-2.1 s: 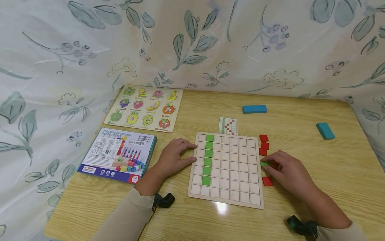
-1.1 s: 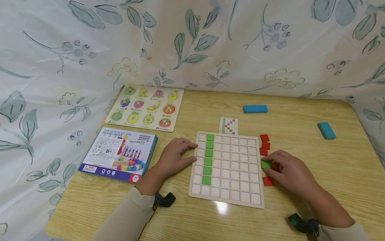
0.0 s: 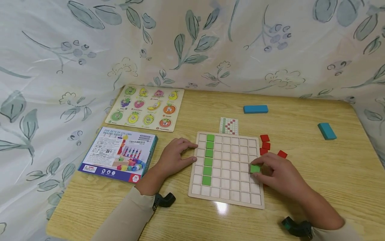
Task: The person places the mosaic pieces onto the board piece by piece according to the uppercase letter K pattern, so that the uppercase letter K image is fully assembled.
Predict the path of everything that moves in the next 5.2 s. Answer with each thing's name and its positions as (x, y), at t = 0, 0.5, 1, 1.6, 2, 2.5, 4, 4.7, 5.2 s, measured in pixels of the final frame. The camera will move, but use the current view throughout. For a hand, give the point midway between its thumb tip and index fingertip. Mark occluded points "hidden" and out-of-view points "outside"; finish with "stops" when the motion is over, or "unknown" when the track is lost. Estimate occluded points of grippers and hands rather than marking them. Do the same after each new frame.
green square tile: (255, 169) (238, 172) (226, 175) (212, 181) (208, 185) (206, 189) stops
right hand: (254, 172) (237, 175) (225, 178) (210, 185) (206, 188) (204, 192) (203, 193) (217, 187) (236, 185)

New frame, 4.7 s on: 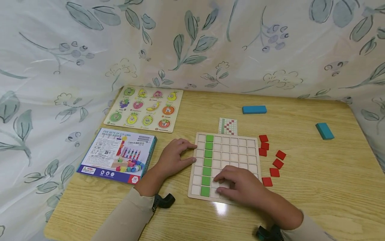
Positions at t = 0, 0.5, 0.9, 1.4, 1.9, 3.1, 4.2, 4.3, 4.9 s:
red square tile: (267, 181) (267, 181) (267, 181) (267, 181) (268, 181) (270, 181) (261, 154) (258, 153) (249, 146)
right hand: (217, 187) (236, 185) (252, 184) (265, 185) (269, 187) (270, 184) (262, 157) (259, 157) (249, 149)

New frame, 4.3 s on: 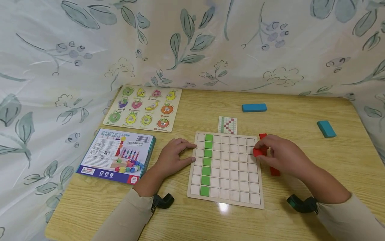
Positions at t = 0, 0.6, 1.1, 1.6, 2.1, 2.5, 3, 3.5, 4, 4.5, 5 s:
red square tile: (258, 153) (249, 145) (243, 142) stops
right hand: (259, 156) (249, 148) (244, 145) (243, 142) (243, 142) (251, 139) (268, 137) stops

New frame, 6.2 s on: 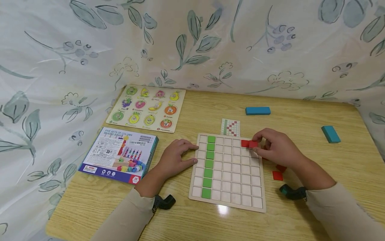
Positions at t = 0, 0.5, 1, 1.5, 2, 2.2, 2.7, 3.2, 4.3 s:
red square tile: (253, 144) (239, 149) stops
right hand: (256, 147) (242, 151) (238, 152) (241, 151) (264, 150) (271, 151) (275, 149) (276, 147) (272, 148)

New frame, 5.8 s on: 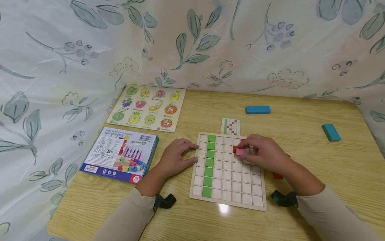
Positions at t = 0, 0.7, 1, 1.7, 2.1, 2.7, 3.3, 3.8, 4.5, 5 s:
red square tile: (241, 152) (229, 156) stops
red square tile: (267, 154) (267, 154) (267, 154) (267, 154) hidden hidden (266, 154) (266, 154) (266, 153) (258, 154)
right hand: (241, 154) (230, 157) (229, 158) (228, 157) (232, 154) (247, 154) (265, 154) (268, 156) (268, 155) (259, 156)

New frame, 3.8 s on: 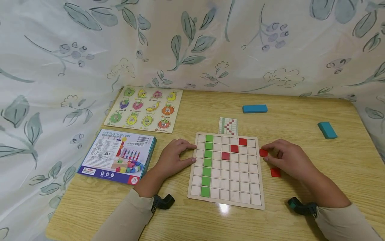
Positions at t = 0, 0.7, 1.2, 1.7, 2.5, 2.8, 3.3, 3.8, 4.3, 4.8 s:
red square tile: (263, 153) (263, 152) (255, 153) (244, 157) (223, 163) (219, 163) (216, 164) stops
right hand: (266, 154) (265, 154) (256, 155) (245, 159) (225, 165) (220, 166) (217, 166) (217, 167) (217, 166) (234, 162)

